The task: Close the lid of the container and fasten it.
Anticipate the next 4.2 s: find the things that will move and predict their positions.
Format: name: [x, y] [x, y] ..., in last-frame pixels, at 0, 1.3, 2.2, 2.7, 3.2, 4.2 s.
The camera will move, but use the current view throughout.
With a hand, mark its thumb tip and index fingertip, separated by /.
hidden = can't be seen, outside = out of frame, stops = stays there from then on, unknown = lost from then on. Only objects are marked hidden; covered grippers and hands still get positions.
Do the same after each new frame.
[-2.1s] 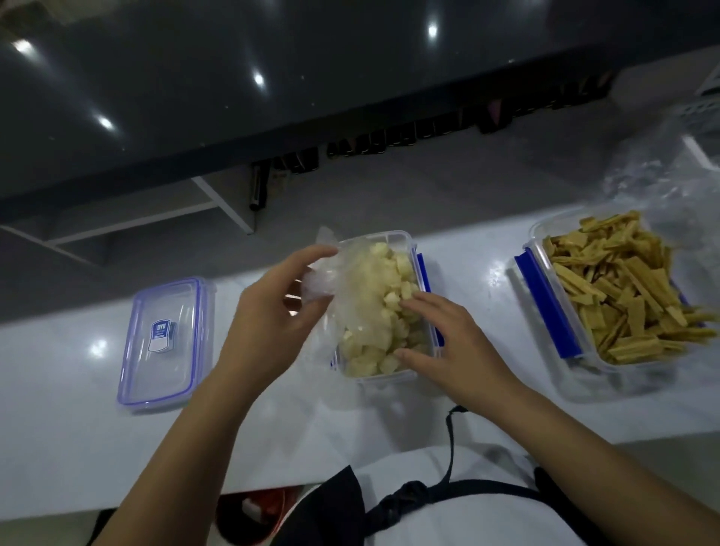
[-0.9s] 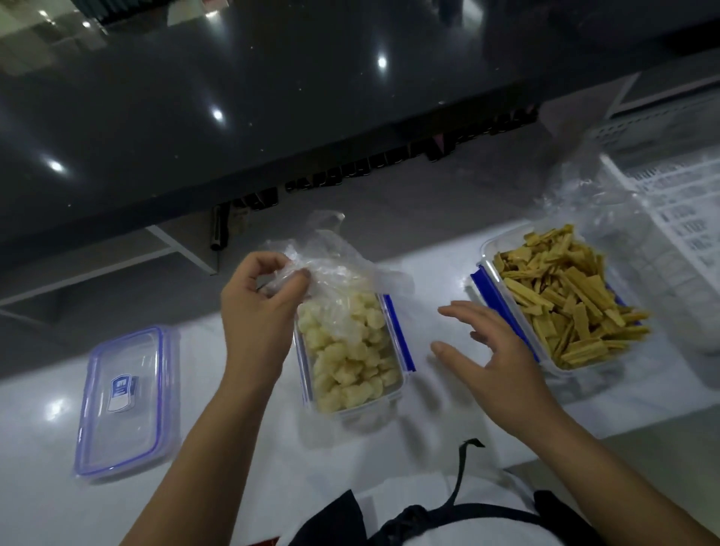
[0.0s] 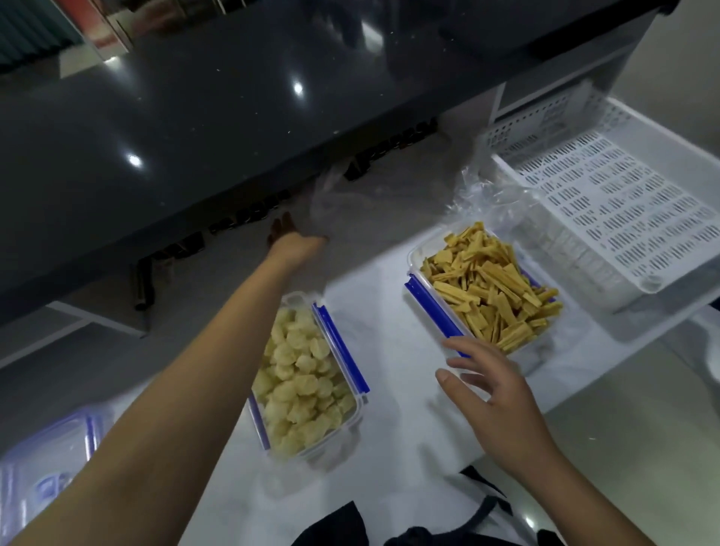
clear container of pale food chunks: [302, 381] [302, 381] [302, 381] [302, 381] [302, 381] [317, 369]
clear lid with blue rim: [47, 482] outside outside [353, 541] [490, 469] [388, 462]
left hand: [326, 236]/[303, 226] [105, 523]/[20, 516] outside/[77, 457] [349, 483]/[350, 400] [467, 434]/[448, 366] [311, 444]/[252, 401]
right hand: [440, 376]/[439, 345] outside/[153, 515] [176, 504]/[198, 425] [479, 486]/[483, 424] [441, 494]/[496, 344] [419, 534]/[397, 414]

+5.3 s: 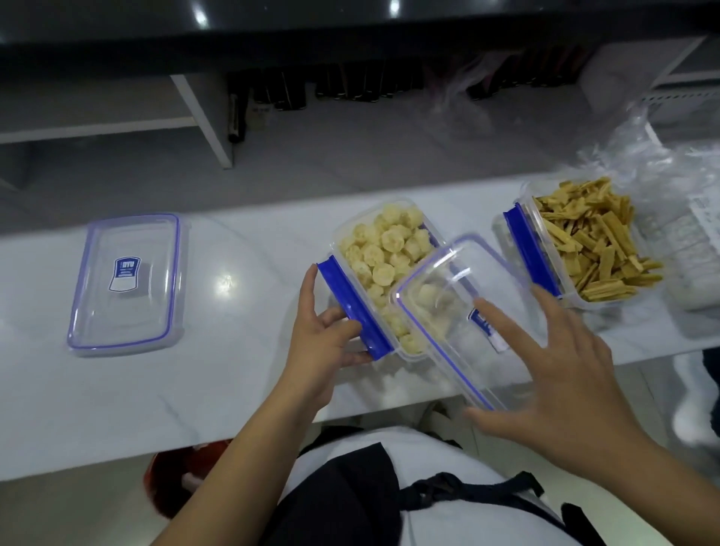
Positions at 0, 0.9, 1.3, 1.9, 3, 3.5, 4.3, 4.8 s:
clear container of pale food chunks: [390, 276] [382, 277] [379, 273] [374, 270] [321, 269] [328, 272] [328, 256] [328, 256]
clear lid with blue rim: [478, 326] [450, 384] [413, 331] [383, 266] [323, 265] [327, 266] [326, 249] [326, 249]
left hand: [372, 318]/[323, 264] [346, 319]/[318, 256] [343, 315]/[317, 253] [342, 304]/[315, 248] [293, 277]/[283, 233] [285, 279]/[275, 240] [198, 283]/[149, 239] [182, 313]/[110, 254]
right hand: [463, 417]/[479, 299] [405, 465]/[448, 363] [373, 406]/[418, 318] [342, 315]/[389, 248] [316, 265]/[337, 217] [367, 286]/[377, 263] [322, 286]/[338, 239] [295, 329]/[312, 274]

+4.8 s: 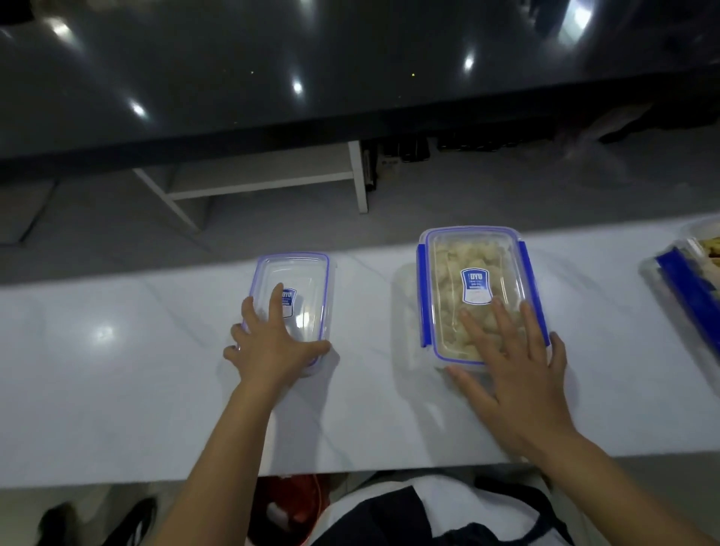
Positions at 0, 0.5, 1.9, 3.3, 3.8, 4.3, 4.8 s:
clear container of yellow sticks: [700, 276] [700, 276] [707, 318] outside outside outside outside
clear lid with blue rim: [288, 306] [634, 304] outside outside outside outside outside
left hand: [331, 342]/[277, 286] [647, 439]/[617, 274] outside outside/[694, 275] outside/[703, 283] outside/[690, 294] outside/[701, 288]
right hand: [457, 365]/[466, 312] [686, 362]/[671, 310] outside outside outside outside outside

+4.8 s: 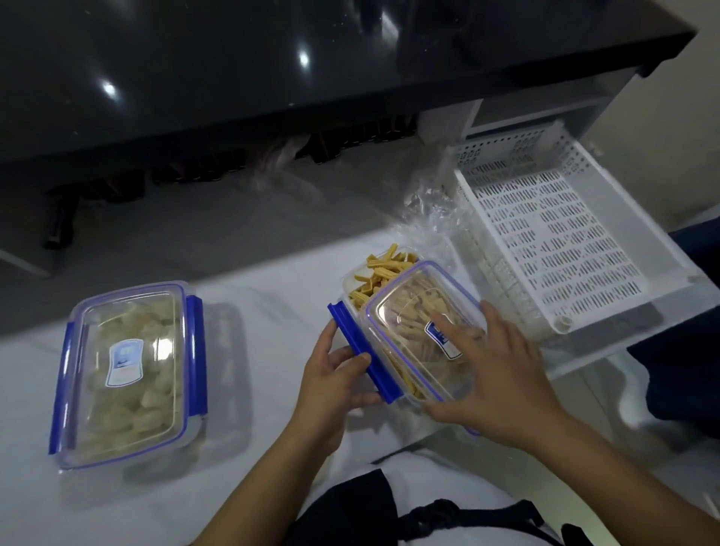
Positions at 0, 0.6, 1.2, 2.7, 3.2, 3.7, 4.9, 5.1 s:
crinkled clear plastic bag: [431, 214] [431, 214] [431, 214] [440, 213] [394, 155] [375, 172] stops
clear container of yellow sticks: [403, 324] [408, 326] [410, 326] [415, 305] stops
clear lid with blue rim: [436, 338] [417, 317] [443, 344] [459, 345] [459, 340] [460, 337] [525, 395] [525, 387]
left hand: [371, 353]/[347, 313] [376, 362]/[355, 315] [379, 349]/[355, 308] [400, 220]/[420, 173] [383, 163]/[380, 154] [451, 205]/[424, 180] [379, 327]/[355, 290] [382, 327]/[356, 290]
right hand: [425, 412]/[433, 309] [389, 374]/[426, 290] [415, 410]/[454, 322] [435, 409]/[463, 323] [432, 407]/[462, 322] [438, 406]/[465, 321] [513, 487]/[519, 373] [510, 474]/[520, 367]

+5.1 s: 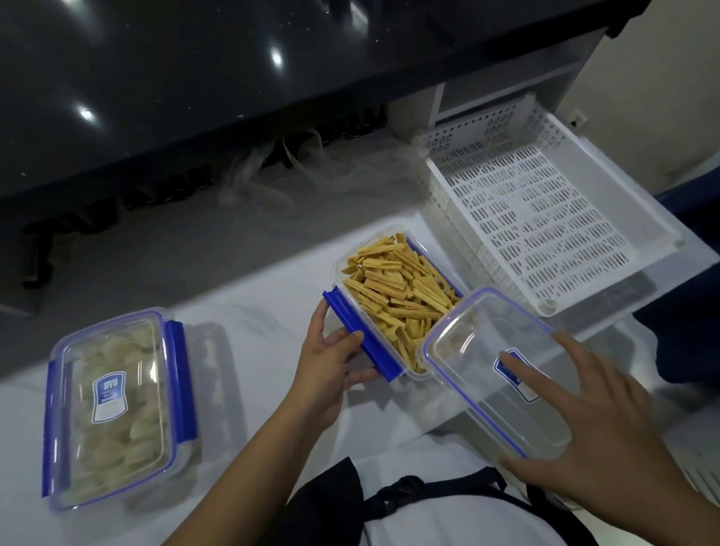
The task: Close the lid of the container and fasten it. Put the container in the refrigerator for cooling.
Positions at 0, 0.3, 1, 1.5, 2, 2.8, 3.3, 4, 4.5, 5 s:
clear container of yellow sticks: [399, 304] [401, 307] [395, 305] [381, 313] [373, 319] [379, 318] [379, 320] [425, 312] [713, 465] outside
clear lid with blue rim: [510, 377] [417, 313] [393, 298] [380, 306] [373, 312] [377, 310] [377, 312] [428, 304] outside outside
left hand: [365, 330]/[337, 295] [369, 332]/[341, 296] [356, 340]/[330, 302] [343, 323]/[325, 286] [348, 326]/[321, 288] [352, 321]/[327, 287] [349, 325]/[319, 291] [399, 340]/[377, 297] [677, 471]/[681, 399] outside
right hand: [501, 468]/[505, 356] [398, 388]/[420, 292] [370, 355]/[394, 277] [373, 337]/[385, 282] [365, 345]/[365, 288] [418, 317]/[417, 281] [420, 315]/[419, 281] [472, 362]/[479, 305] outside outside

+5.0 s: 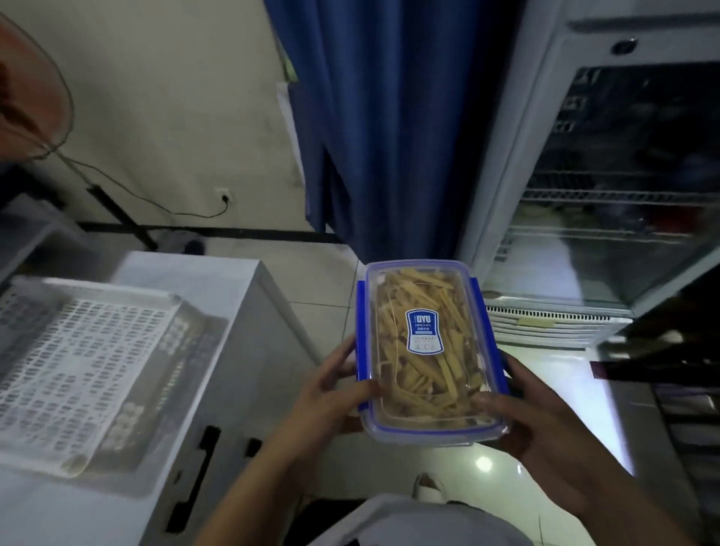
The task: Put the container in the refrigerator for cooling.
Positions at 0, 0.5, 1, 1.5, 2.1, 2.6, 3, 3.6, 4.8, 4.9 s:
clear container of yellow sticks: [425, 351] [599, 279] [668, 246] outside outside outside outside outside [647, 166] [649, 161]
clear lid with blue rim: [424, 341] [602, 267] [678, 236] outside outside outside outside outside [648, 158] [650, 154]
glass refrigerator door: [613, 180] [613, 180] [649, 140] [680, 148] outside outside outside outside stops
left hand: [384, 385]/[369, 329] [535, 202]/[508, 183] [547, 121]/[530, 110] [566, 154]/[546, 145] outside outside outside outside [619, 176]/[606, 164] [623, 171]/[608, 161]
right hand: [475, 403]/[470, 346] [635, 325]/[636, 293] [684, 275]/[699, 268] outside outside outside outside outside [677, 182]/[686, 166] [677, 176]/[686, 158]

